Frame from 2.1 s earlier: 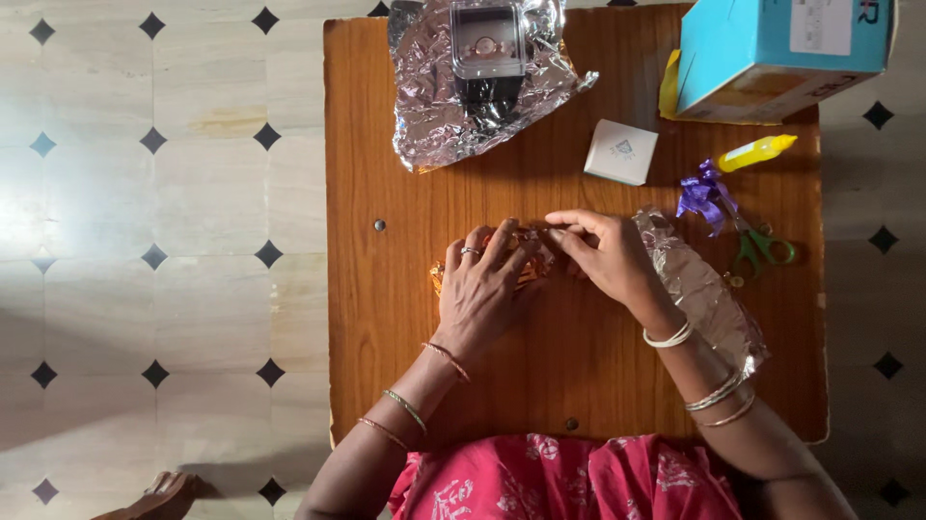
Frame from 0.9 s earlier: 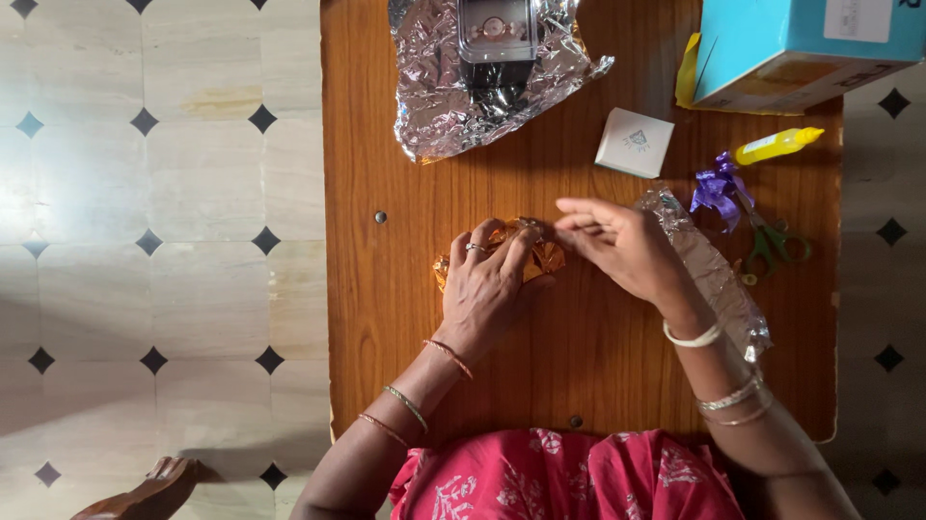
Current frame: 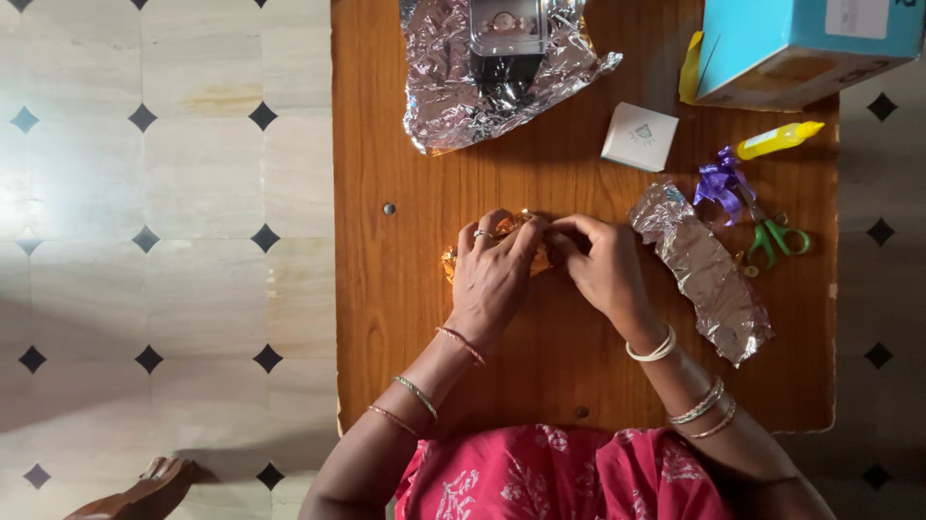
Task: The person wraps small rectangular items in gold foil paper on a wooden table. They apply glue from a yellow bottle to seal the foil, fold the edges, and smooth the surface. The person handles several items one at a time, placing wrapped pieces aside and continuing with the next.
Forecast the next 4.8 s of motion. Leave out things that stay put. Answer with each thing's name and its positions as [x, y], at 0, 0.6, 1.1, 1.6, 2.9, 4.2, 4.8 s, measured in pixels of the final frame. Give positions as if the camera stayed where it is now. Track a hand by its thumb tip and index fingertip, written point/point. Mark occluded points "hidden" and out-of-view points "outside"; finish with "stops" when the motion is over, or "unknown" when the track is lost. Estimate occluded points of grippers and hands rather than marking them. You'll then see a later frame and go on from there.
rectangular gold foil-wrapped package: [501, 250] [495, 251] [497, 244] [495, 231] [496, 211] [480, 166] [480, 176]
left hand: [523, 249]/[540, 220] [532, 253]/[541, 213] [531, 250]/[541, 222] [530, 243]/[541, 213] [470, 239]/[472, 212] [451, 215]/[427, 147] [450, 216]/[420, 137]
right hand: [554, 237]/[550, 226] [555, 253]/[550, 237] [558, 261]/[558, 238] [554, 285]/[557, 258] [543, 232]/[538, 207] [510, 117]/[524, 126] [501, 129]/[499, 91]

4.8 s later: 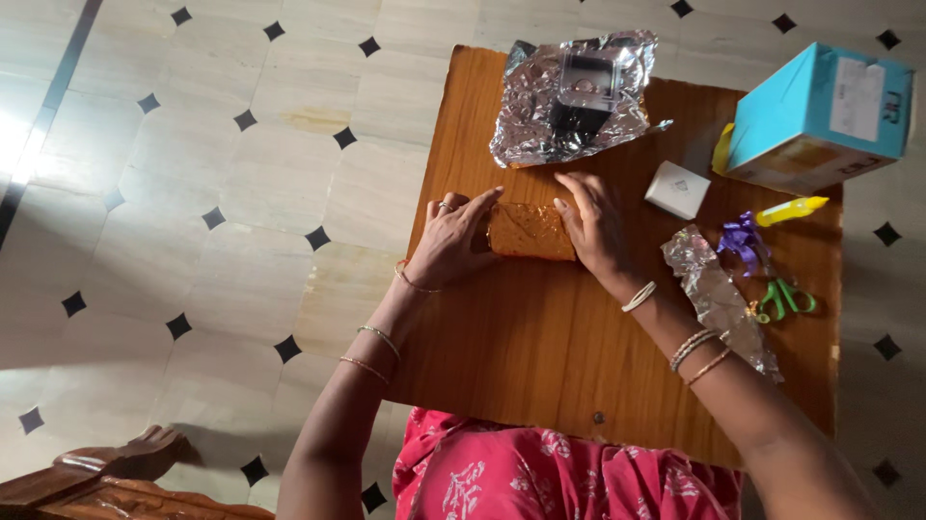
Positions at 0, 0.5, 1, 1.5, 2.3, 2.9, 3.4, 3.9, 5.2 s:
narrow silver and gold foil strip: [719, 300] [719, 300] [719, 300] [712, 300] [651, 317] [638, 309] [609, 310] [605, 299] [608, 318]
small white and teal box: [677, 191] [677, 191] [677, 191] [677, 191] [677, 191] [677, 191] [683, 296] [651, 313] [668, 182]
left hand: [499, 259]/[497, 187] [496, 265]/[493, 190] [426, 301]/[417, 203] [636, 342]/[631, 325] [592, 322]/[600, 273] [581, 292]/[591, 278] [576, 263]/[592, 240] [581, 293]/[585, 268] [595, 301]/[596, 292]
right hand: [555, 199]/[560, 171] [524, 291]/[535, 227] [890, 270]/[834, 237] [727, 339]/[731, 323] [672, 344]/[709, 303] [695, 231]/[710, 197] [665, 324]/[696, 268] [624, 345]/[672, 283] [626, 319]/[616, 276]

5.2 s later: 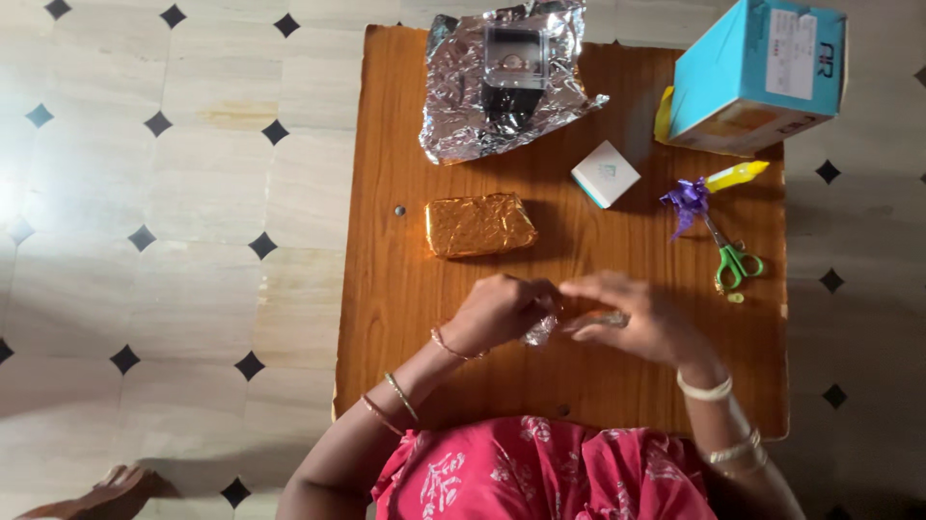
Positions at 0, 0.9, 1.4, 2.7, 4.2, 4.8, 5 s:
rectangular gold foil-wrapped package: [479, 225] [481, 230] [471, 226] [447, 262] [447, 262] [438, 262] [458, 199]
narrow silver and gold foil strip: [567, 321] [613, 340] stops
large silver and gold foil sheet: [501, 87] [501, 87] [501, 87] [501, 87] [535, 110] [355, 184] [319, 189]
black watch box with clear lid: [514, 68] [514, 68] [514, 68] [514, 68] [502, 364] [498, 371] [498, 371]
left hand: [552, 310]/[553, 299] [442, 221]/[419, 201] [446, 228]/[429, 205] [414, 207]/[395, 186] [454, 47]/[455, 44] [291, 158]/[264, 132] [223, 150]/[212, 163]
right hand: [584, 326]/[570, 284] [537, 258]/[545, 223] [516, 233]/[529, 202] [544, 184]/[535, 167] [534, 370]/[474, 389] [436, 285]/[411, 242] [444, 221]/[443, 202]

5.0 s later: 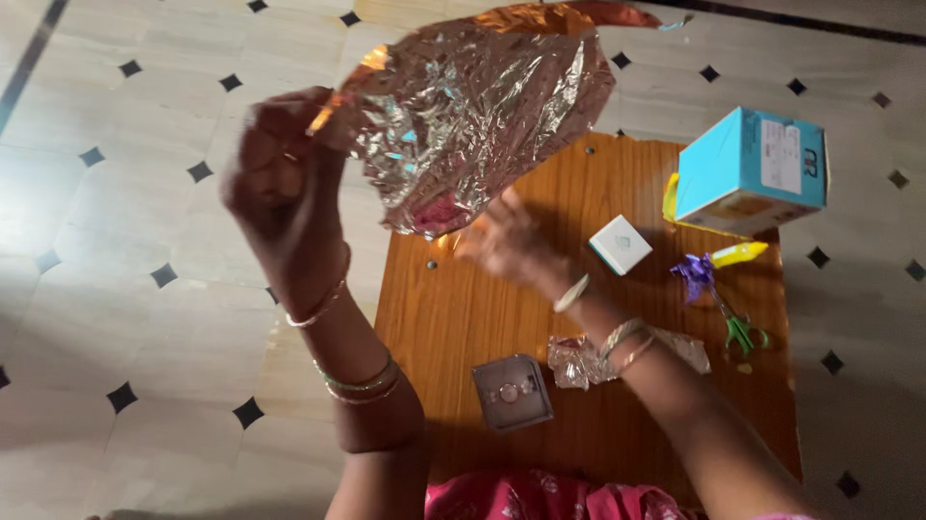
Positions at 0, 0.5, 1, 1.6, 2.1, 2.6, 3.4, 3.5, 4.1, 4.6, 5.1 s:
rectangular gold foil-wrapped package: [477, 235] [562, 177] stops
narrow silver and gold foil strip: [628, 357] [628, 357] [628, 357] [628, 357] [616, 318] [665, 230] [657, 384] stops
small white and teal box: [619, 246] [619, 244] [630, 229] [632, 189] [643, 206] stops
large silver and gold foil sheet: [470, 116] [444, 148] [456, 166] [418, 143] [437, 134] [529, 201] [531, 195] [534, 197] [573, 297] [554, 308] [551, 307]
black watch box with clear lid: [512, 391] [512, 391] [512, 391] [512, 391] [512, 391] [512, 391] [512, 391] [522, 416] [693, 265] [563, 294] [557, 296]
left hand: [344, 123]/[334, 132] [326, 120]/[308, 110] [329, 141]/[306, 134] [263, 135]/[239, 144] [308, 139]/[279, 148] [388, 163]/[409, 162] [405, 171]/[351, 124] [420, 172]/[378, 120] [515, 273]/[535, 242] [498, 274]/[512, 241] [502, 267]/[500, 229]
right hand: [463, 255]/[461, 239] [599, 229]/[610, 192] [613, 239]/[624, 191] [612, 219]/[629, 163] [612, 306]/[608, 299] [679, 227]/[685, 218] [525, 480]/[484, 416] [527, 451]/[497, 393] [703, 345]/[757, 241] [570, 341]/[553, 267] [570, 350]/[564, 270]

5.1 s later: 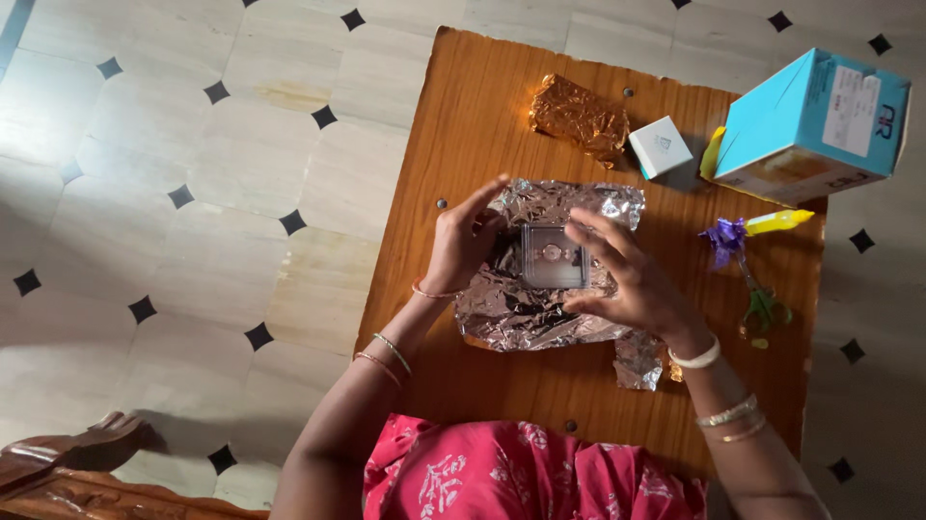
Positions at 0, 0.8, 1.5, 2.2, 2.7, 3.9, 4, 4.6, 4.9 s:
large silver and gold foil sheet: [547, 267] [546, 265] [524, 246] [488, 184] [614, 235] [582, 237] [581, 237] [577, 247] [579, 255]
black watch box with clear lid: [553, 256] [555, 254] [567, 253] [603, 255] hidden hidden hidden hidden hidden
left hand: [501, 220]/[501, 179] [495, 212]/[491, 212] [474, 215]/[472, 212] [418, 143]/[422, 120] [567, 281]/[576, 273] [607, 282]/[606, 219] [601, 284]/[604, 224] [577, 286]/[587, 196] [576, 286]/[579, 193]
right hand: [560, 314]/[561, 229] [554, 301]/[554, 231] [561, 298]/[578, 224] [643, 237]/[668, 206] [700, 243]/[705, 236] [585, 279]/[595, 204] [583, 272]/[592, 201] [582, 279]/[599, 203] [579, 288]/[602, 194]

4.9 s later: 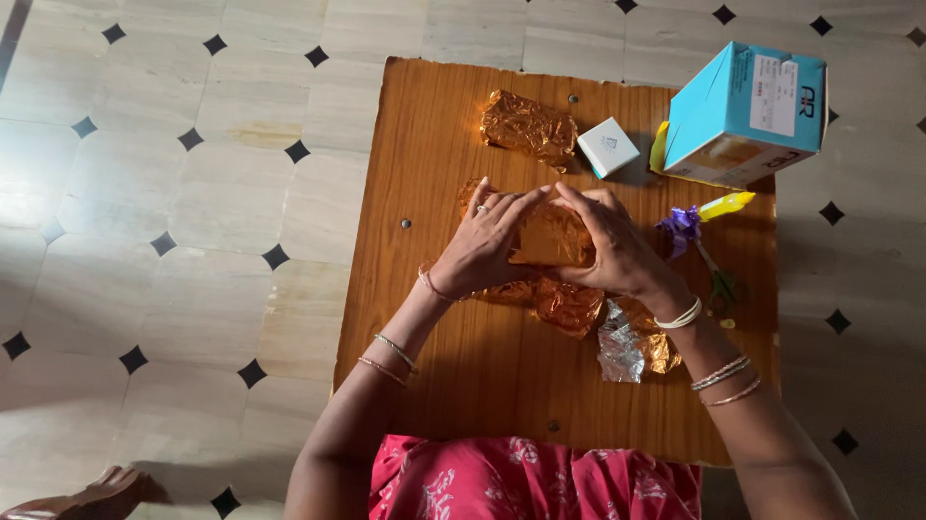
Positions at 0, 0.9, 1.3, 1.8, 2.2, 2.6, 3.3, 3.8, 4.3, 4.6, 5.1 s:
large silver and gold foil sheet: [547, 246] [545, 240] [541, 218] [537, 213] [530, 218] [538, 219] [570, 238] [554, 247] [536, 248] [537, 248] [548, 256]
left hand: [548, 277]/[540, 185] [534, 270]/[521, 199] [528, 263]/[518, 177] [531, 255]/[502, 184] [537, 259]/[505, 189] [534, 260]/[502, 199] [559, 281]/[525, 212] [523, 264]/[508, 182] [484, 234]/[454, 196] [491, 229]/[479, 187] [491, 221]/[495, 206]
right hand: [553, 279]/[560, 183] [551, 287]/[566, 188] [561, 267]/[576, 180] [677, 252]/[676, 222] [581, 206]/[577, 166] [675, 322]/[681, 298] [622, 246]/[623, 219] [595, 226]/[598, 212] [592, 223]/[598, 213] [597, 219]/[606, 203] [612, 225]/[623, 191]

